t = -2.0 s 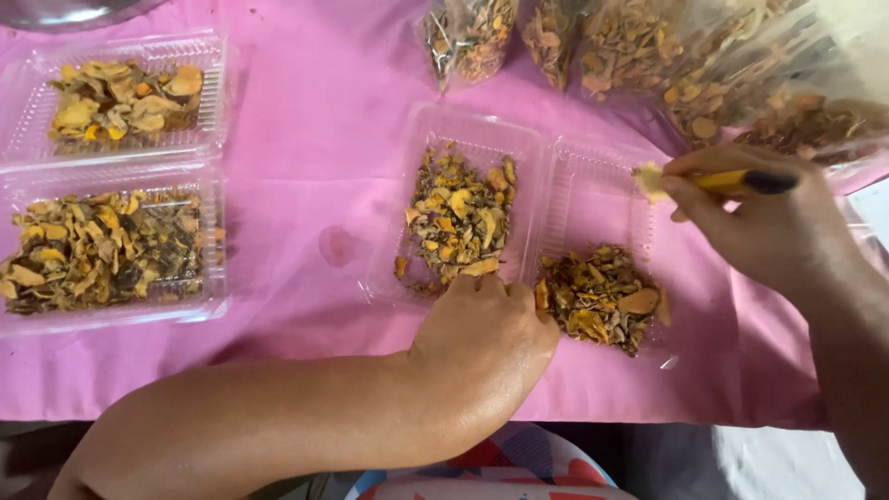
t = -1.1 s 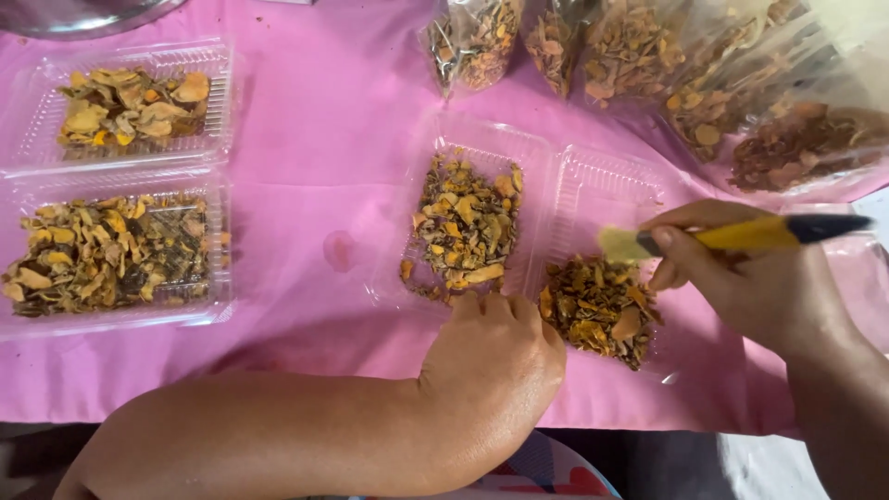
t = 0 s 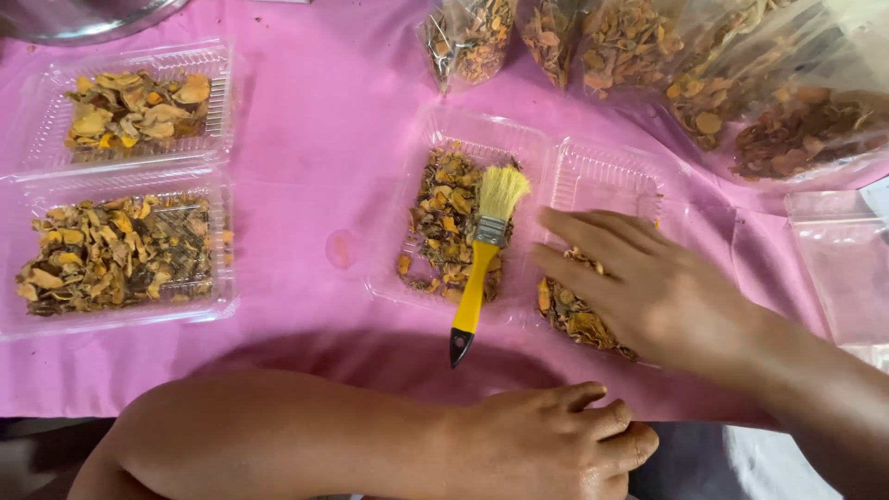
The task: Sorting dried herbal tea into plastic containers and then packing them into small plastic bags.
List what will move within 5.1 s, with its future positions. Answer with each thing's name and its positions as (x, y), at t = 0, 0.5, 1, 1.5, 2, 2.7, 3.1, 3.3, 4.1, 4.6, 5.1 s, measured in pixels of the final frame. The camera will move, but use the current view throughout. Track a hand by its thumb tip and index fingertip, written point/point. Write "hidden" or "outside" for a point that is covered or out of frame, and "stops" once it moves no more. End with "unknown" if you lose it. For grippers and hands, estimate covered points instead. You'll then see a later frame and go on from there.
small clear zip bag: (845, 271) (833, 235) (812, 269) (744, 382) (627, 249) (551, 252) (538, 284) (530, 276) (542, 230) (533, 226) (511, 270)
left hand: (627, 477)/(602, 463) (636, 472)/(616, 450) (694, 465)/(680, 288) outside/(682, 195) (687, 277)/(773, 245) (657, 295)/(695, 216) (633, 282)/(679, 213) (623, 268)/(677, 209) (618, 267)/(663, 177) (590, 214)/(642, 148) (541, 265)/(594, 165)
right hand: (608, 282)/(539, 248) (787, 266)/(790, 247) outside/(882, 385) (688, 441)/(708, 422) (715, 334)/(720, 299) (676, 270)/(706, 264) (650, 285)/(664, 267) (638, 288)/(646, 271) (634, 257)/(654, 246) (657, 275)/(623, 216) (622, 341)/(578, 297)

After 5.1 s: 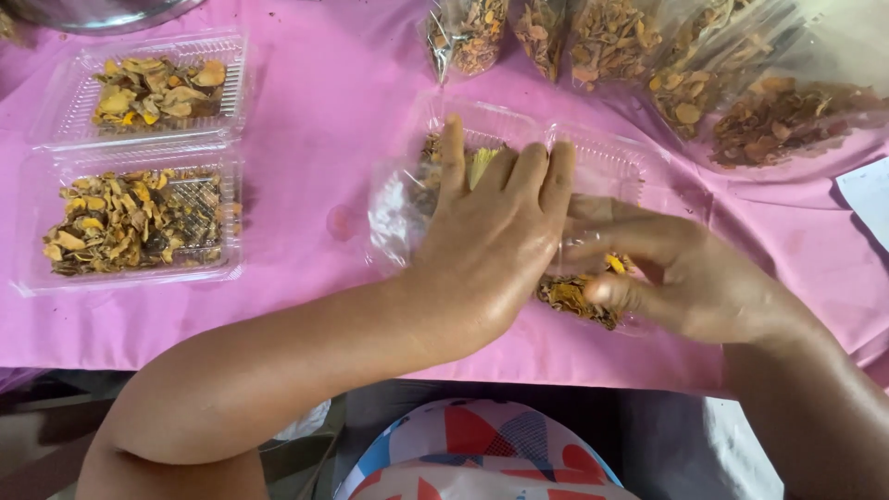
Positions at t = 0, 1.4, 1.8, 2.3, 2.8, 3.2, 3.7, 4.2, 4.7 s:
small clear zip bag: (479, 215) (503, 216) (496, 214) (459, 175) (467, 163) (463, 164) (466, 182) (478, 182) (501, 167)
bunch of dried herbal tea pieces: (581, 292) (581, 292) (581, 292) (581, 292) (548, 260) (550, 259) (559, 254) (559, 251) (559, 263)
left hand: (521, 236)/(565, 139) (558, 298)/(552, 166) (534, 272)/(545, 172) (513, 237)/(537, 112) (524, 216)/(558, 105) (518, 204)/(559, 105) (504, 208)/(547, 129) (516, 206)/(558, 129) (577, 231)/(572, 98)
right hand: (588, 298)/(553, 263) (610, 252)/(546, 246) (594, 253)/(542, 246) (587, 277)/(549, 241) (576, 259)/(539, 221) (574, 253)/(551, 208) (594, 233)/(579, 196) (587, 195)/(599, 151) (613, 158)/(597, 131)

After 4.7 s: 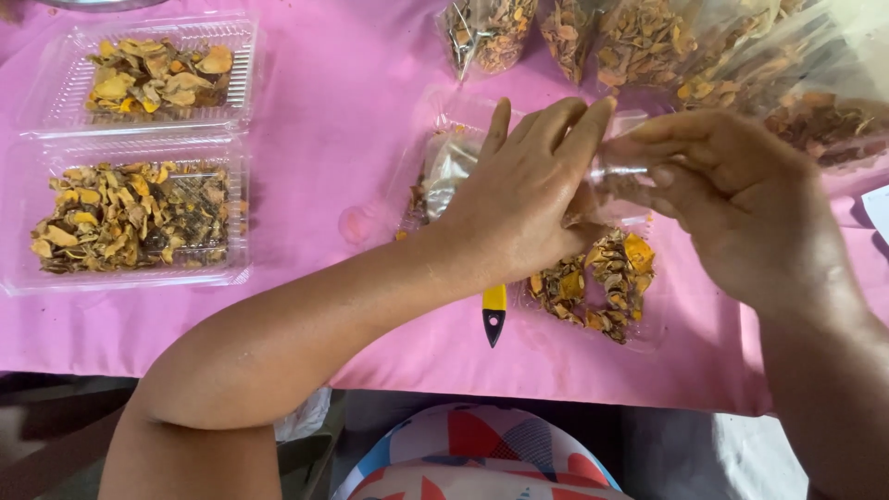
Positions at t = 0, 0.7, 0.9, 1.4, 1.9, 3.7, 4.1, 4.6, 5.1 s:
small clear zip bag: (528, 174) (592, 163) (600, 123) (468, 170) (483, 172) (559, 83) (504, 141) (497, 165) (529, 163)
bunch of dried herbal tea pieces: (592, 281) (592, 281) (592, 281) (578, 281) (589, 279) (571, 280) (578, 275) stops
left hand: (603, 242)/(611, 106) (632, 249)/(655, 60) (619, 211)/(636, 8) (520, 186)/(575, 116) (534, 227)/(575, 118) (611, 146)/outside (556, 213)/(600, 83) (567, 234)/(590, 114) (590, 234)/(611, 97)
right hand: (651, 171)/(637, 142) (712, 185)/(660, 149) (729, 170)/(739, 95) (587, 272)/(544, 230) (599, 247)/(576, 218) (616, 303)/(578, 248) (608, 246)/(588, 228) (628, 181)/(622, 150) (622, 182)/(641, 145)

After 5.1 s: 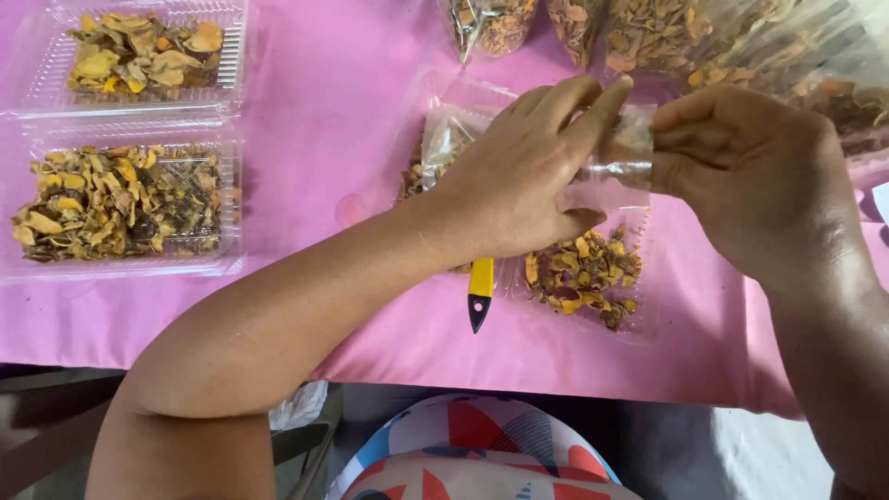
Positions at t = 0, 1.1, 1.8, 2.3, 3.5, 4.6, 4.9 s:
small clear zip bag: (535, 150) hidden (536, 103) (526, 137) (575, 142) (581, 71) (597, 79)
bunch of dried herbal tea pieces: (583, 275) (575, 268) (583, 273) (584, 274) (582, 165) (545, 88) (549, 99)
right hand: (632, 171)/(653, 132) (571, 268)/(554, 216) (589, 268)/(567, 266) (610, 267)/(576, 257) (667, 128)/(657, 114) (649, 232)/(657, 187) (628, 225)/(621, 216)

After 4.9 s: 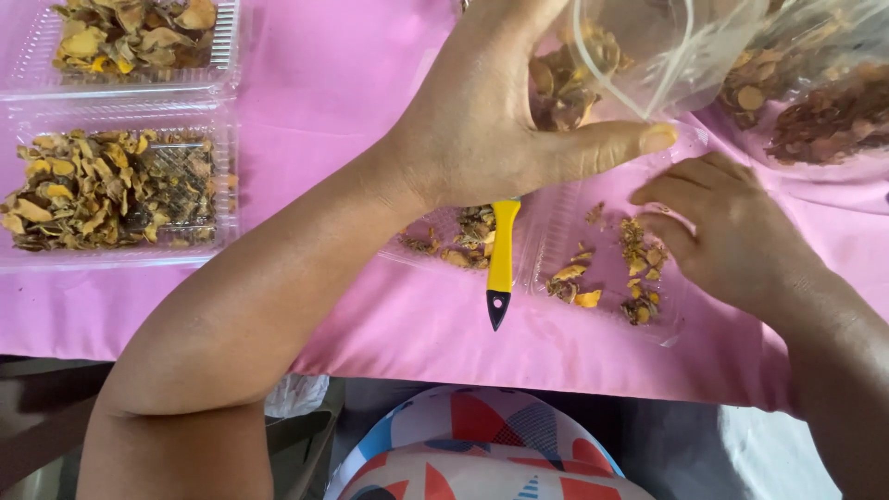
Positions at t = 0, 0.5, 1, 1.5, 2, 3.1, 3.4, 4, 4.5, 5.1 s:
small clear zip bag: (618, 58) (618, 77) (580, 79) (550, 97) (589, 136) (550, 76) (615, 68) (598, 75) (581, 80) (598, 85)
bunch of dried herbal tea pieces: (567, 81) (570, 100) (459, 72) (449, 94) hidden (547, 72) (558, 85) hidden hidden hidden
left hand: (666, 133)/outside (661, 158)/outside (610, 169)/outside (576, 161)/(654, 17) (624, 235)/(675, 44) outside/(560, 19) (642, 130)/outside (624, 157)/outside (611, 162)/outside (630, 196)/outside
right hand: (640, 215)/(632, 206) (591, 274)/(563, 272) (650, 288)/(614, 249) (650, 293)/(602, 278) (738, 165)/(747, 131) (663, 312)/(617, 265) (624, 304)/(578, 288) (664, 259)/(627, 243) (637, 292)/(612, 272) (667, 290)/(629, 278)

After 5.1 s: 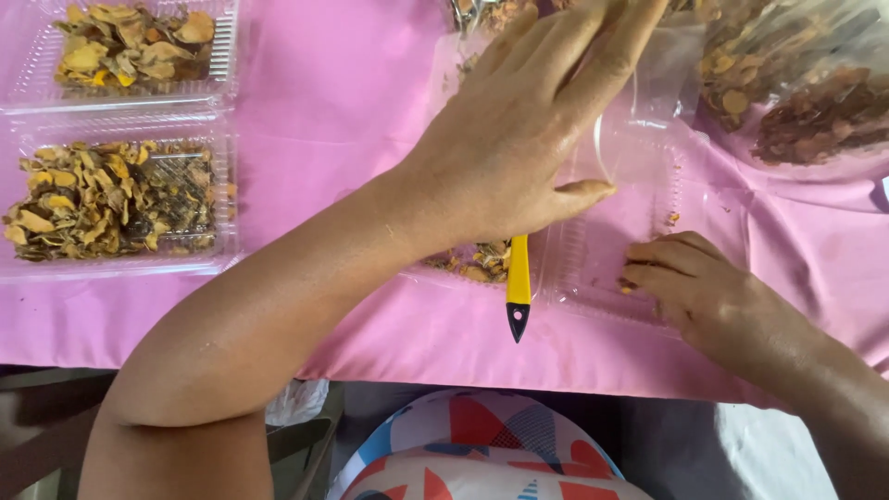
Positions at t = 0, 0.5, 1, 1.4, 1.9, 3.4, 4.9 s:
small clear zip bag: (583, 97) (589, 116) (602, 108) (607, 90) (604, 107) (607, 123) (611, 121)
bunch of dried herbal tea pieces: hidden hidden (569, 144) (559, 124) (556, 134) (566, 148) (563, 144)
left hand: (619, 203)/outside (614, 213)/(648, 9) (636, 193)/outside (638, 169)/outside (621, 182)/outside (627, 207)/outside (629, 194)/outside
right hand: (659, 294)/(621, 283) (673, 218)/(667, 200) (668, 81)/(653, 82) (717, 199)/(695, 141) (666, 289)/(639, 256) (649, 231)/(638, 223) (682, 282)/(633, 247)

